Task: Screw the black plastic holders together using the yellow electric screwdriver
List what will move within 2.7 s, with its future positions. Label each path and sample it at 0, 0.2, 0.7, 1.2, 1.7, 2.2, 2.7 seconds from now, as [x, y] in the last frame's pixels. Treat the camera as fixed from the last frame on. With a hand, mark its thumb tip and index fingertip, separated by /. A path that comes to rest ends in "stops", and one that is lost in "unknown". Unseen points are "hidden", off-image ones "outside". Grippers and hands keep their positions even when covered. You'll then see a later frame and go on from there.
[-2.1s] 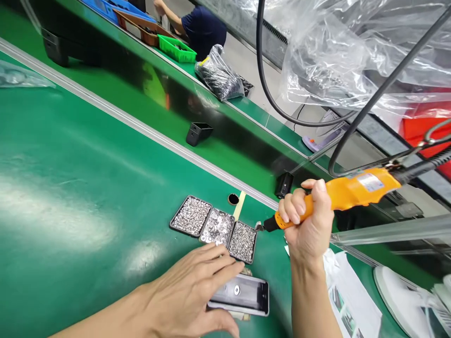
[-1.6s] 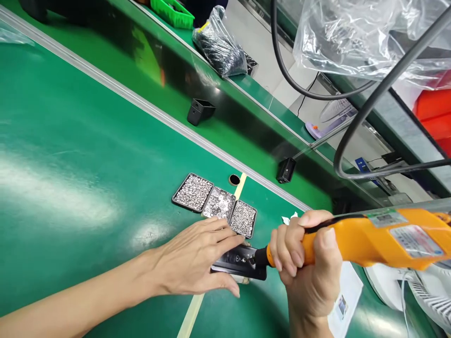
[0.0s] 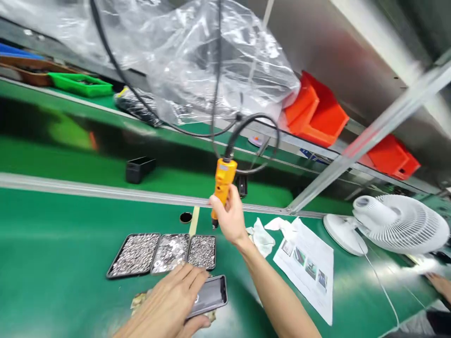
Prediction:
yellow electric screwdriver: [223, 186] [221, 182] [196, 171] stops
black plastic holder: [206, 296] [214, 278] [166, 246] [171, 255] [176, 254] [169, 250] [169, 254]
crumpled white wiping cloth: [261, 238] [261, 238] [250, 230] [174, 240] [182, 237] [199, 237] [179, 249]
left hand: [205, 314]/[210, 285] [217, 284]/[215, 265] [163, 225]/[185, 231] [167, 231]/[187, 231] [168, 233]/[185, 232] [162, 228]/[189, 229] [167, 231]/[188, 228]
right hand: [213, 195]/[218, 184] [223, 202]/[228, 182] [256, 238]/[252, 237] [183, 251]/[169, 251] [184, 252]/[171, 256] [200, 227]/[197, 223] [181, 248]/[173, 257]

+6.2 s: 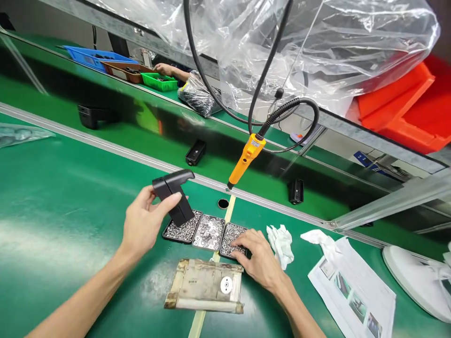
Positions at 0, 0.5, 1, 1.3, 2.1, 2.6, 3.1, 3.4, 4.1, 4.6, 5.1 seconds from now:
black plastic holder: [174, 195] [177, 203] [178, 204] [177, 202] [177, 203] [171, 210] [239, 269] [231, 284] [231, 286] stops
left hand: [182, 196]/[173, 186] [183, 203]/[175, 192] [185, 202]/[175, 193] [183, 202]/[174, 192] [182, 204]/[175, 191] [171, 196]/[183, 194] [234, 287]/[251, 239] [218, 297]/[235, 255] [213, 298]/[232, 265] [212, 282]/[231, 257] [213, 229]/[212, 232]
right hand: [234, 250]/[232, 248] [234, 246]/[232, 246] [237, 242]/[237, 248] [230, 280]/[229, 290] [233, 287]/[227, 288] [243, 256]/[237, 257] [248, 288]/[260, 248] [246, 302]/[253, 265] [251, 315]/[245, 269] [260, 309]/[248, 272] [267, 266]/[255, 256]

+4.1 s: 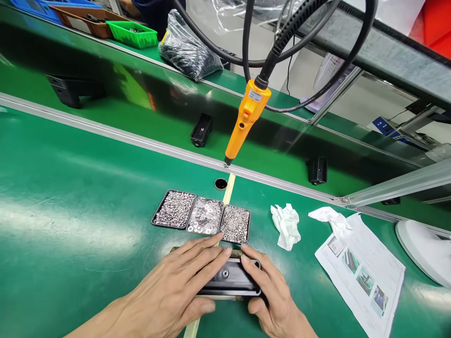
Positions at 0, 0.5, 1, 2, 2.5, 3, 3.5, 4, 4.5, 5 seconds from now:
yellow electric screwdriver: [246, 120] [246, 120] [246, 120] [246, 120] [246, 120] [246, 120] [244, 121] [269, 143] [263, 174] [245, 184]
left hand: [210, 290]/[230, 255] [206, 276]/[228, 248] [210, 213]/[209, 215] [217, 262]/[215, 275] [200, 300]/[222, 275] [191, 228]/[206, 223] [181, 212]/[184, 207] [177, 205]/[188, 209] [204, 230]/[199, 234] [201, 229]/[200, 234]
right hand: [252, 306]/[245, 258] [262, 299]/[248, 261] [271, 250]/[257, 240] [262, 241]/[253, 236] [261, 242]/[253, 237] [266, 239]/[258, 235] [235, 139]/[257, 115] [248, 136]/[250, 124] [234, 168]/[219, 166] [230, 171]/[214, 173]

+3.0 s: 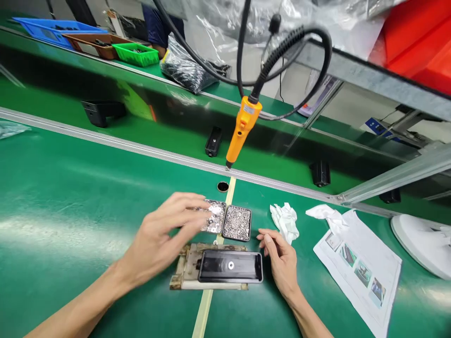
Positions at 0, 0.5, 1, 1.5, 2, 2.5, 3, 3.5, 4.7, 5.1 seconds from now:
yellow electric screwdriver: [243, 130] [243, 133] [261, 150] [250, 170] [237, 178] [232, 175] [238, 174] [252, 147] [238, 152] [242, 152]
left hand: [202, 224]/[214, 221] [189, 215]/[192, 210] [187, 207]/[196, 211] [211, 229]/[208, 232] [209, 228]/[208, 232] [206, 228]/[211, 230] [209, 229]/[213, 231] [207, 257]/[214, 231] [207, 270]/[215, 241] [210, 273]/[215, 243]
right hand: [267, 238]/[259, 235] [236, 148]/[255, 128] [247, 147]/[249, 136] [239, 170]/[227, 169] [236, 172]/[224, 174] [224, 173]/[217, 176] [225, 171]/[219, 176] [235, 139]/[241, 145] [224, 146]/[230, 152] [228, 145]/[233, 151]

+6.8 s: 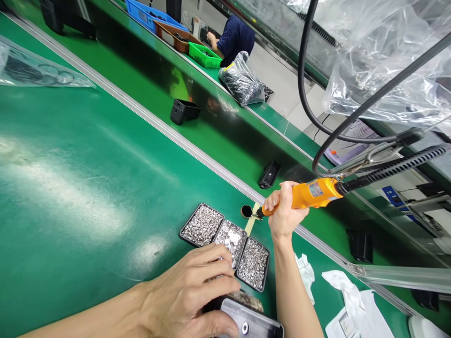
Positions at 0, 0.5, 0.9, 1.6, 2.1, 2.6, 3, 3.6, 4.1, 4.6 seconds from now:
yellow electric screwdriver: [303, 196] [302, 196] [302, 196] hidden hidden hidden hidden hidden [330, 204] [330, 204]
black plastic holder: [246, 320] [246, 320] [246, 321] [243, 333] [241, 332] [242, 335] [241, 331] [240, 328] [260, 301] [230, 237]
crumpled white wiping cloth: [305, 275] [305, 275] [305, 275] [305, 275] [305, 275] [305, 275] [305, 275] [305, 275] [305, 275] [290, 287]
left hand: outside/[242, 295] outside/[243, 295] outside/[243, 295] outside/[240, 303] [237, 336]/[237, 303] outside/[247, 307] outside/[249, 312] outside/[246, 316] [276, 313]/[267, 289] [230, 222]/[244, 232]
right hand: [289, 181]/[286, 188] [287, 181]/[286, 187] [287, 181]/[287, 187] [413, 313]/[386, 308] outside outside outside outside [310, 262]/[312, 242] [296, 303]/[294, 289]

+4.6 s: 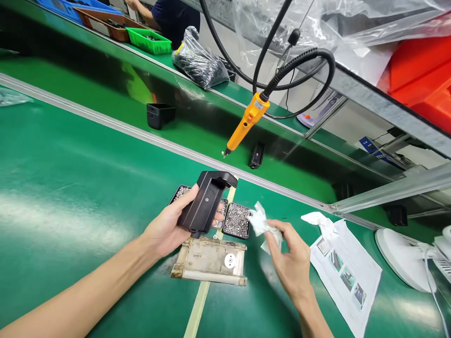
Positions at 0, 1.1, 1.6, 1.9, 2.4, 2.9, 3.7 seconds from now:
black plastic holder: [205, 202] [204, 205] [205, 209] [204, 206] [209, 211] [207, 209] [205, 208]
crumpled white wiping cloth: [264, 225] [256, 210] [231, 200] [200, 215] [202, 217] [199, 232] [224, 205]
right hand: [268, 234]/[265, 225] [266, 204]/[263, 216] [237, 200]/[234, 196] [200, 221]/[192, 216] [213, 216]/[203, 213] [213, 220]/[203, 213] [231, 202]/[226, 199]

